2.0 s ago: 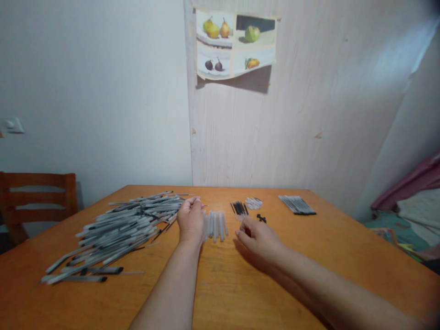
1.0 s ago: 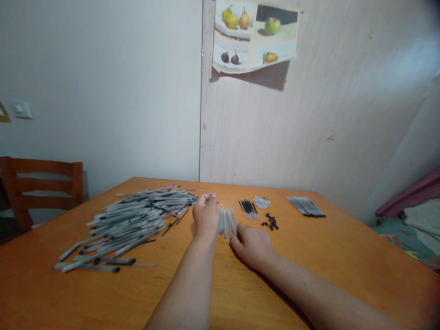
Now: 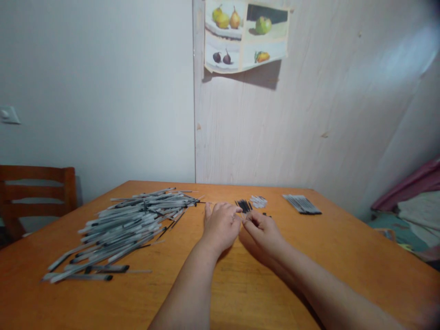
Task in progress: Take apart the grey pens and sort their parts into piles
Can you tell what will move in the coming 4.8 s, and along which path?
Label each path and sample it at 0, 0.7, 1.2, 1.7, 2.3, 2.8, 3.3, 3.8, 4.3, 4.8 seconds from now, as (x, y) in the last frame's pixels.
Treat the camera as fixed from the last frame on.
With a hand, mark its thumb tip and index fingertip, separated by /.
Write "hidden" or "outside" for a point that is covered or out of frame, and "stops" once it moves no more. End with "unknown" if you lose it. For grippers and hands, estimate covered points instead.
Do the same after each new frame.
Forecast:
translucent grey pen barrel: (230, 217) (226, 205) (225, 203) (225, 203) (224, 204) (226, 218) (228, 217) (231, 215) (238, 214) (239, 215)
black ink refill: hidden hidden hidden hidden (233, 204) (227, 203) (237, 208) (261, 194) (264, 197) (260, 201)
left hand: (235, 220)/(243, 214) (228, 207)/(232, 206) (226, 205)/(230, 203) (227, 205)/(230, 203) (227, 206)/(229, 207) (234, 205)/(233, 207) (232, 204)/(234, 204) (244, 211)/(243, 212) (244, 217)/(247, 217) (247, 219)/(250, 220)
right hand: (245, 222)/(248, 230) (254, 214)/(255, 219) (244, 214)/(244, 215) (241, 218)/(242, 215) (238, 212)/(240, 214) (235, 214)/(240, 220) (241, 221)/(234, 217) (277, 191)/(277, 191) (283, 187)/(284, 189) (274, 191)/(276, 192)

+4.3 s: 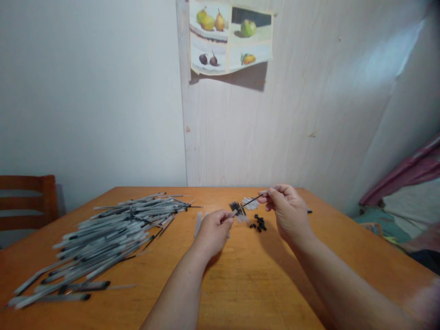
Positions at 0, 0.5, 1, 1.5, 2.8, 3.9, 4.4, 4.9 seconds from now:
translucent grey pen barrel: (229, 217) (230, 218) (233, 220) (230, 230) (227, 227) (233, 219) stops
black ink refill: (253, 200) (249, 204) (241, 210) (238, 211) hidden hidden hidden hidden
left hand: (234, 221)/(237, 221) (237, 223)/(240, 223) (244, 224)/(244, 225) (243, 221)/(242, 225) (238, 217)/(238, 220) (242, 223)/(243, 223) (244, 227)/(246, 230) (245, 227)/(245, 231)
right hand: (271, 189)/(272, 191) (263, 193)/(265, 194) (245, 206)/(246, 206) (242, 213)/(237, 216) unknown

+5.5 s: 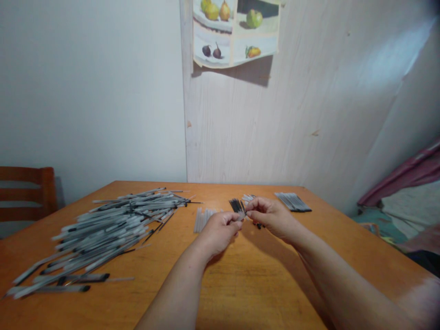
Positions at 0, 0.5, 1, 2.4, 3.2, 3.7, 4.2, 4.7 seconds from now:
right hand: (248, 214)/(247, 214) (249, 213)/(246, 214) (247, 211)/(248, 217) (245, 207)/(250, 224) (246, 209)/(252, 218) (245, 209)/(252, 225) (250, 205)/(250, 217) (245, 210)/(252, 220)

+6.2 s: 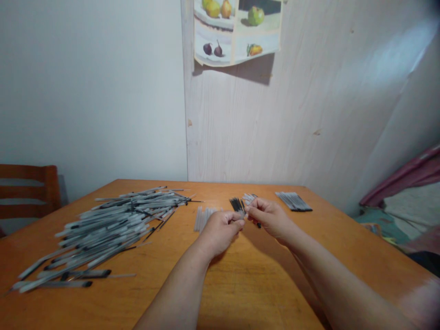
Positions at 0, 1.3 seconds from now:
translucent grey pen barrel: (238, 218) (236, 227)

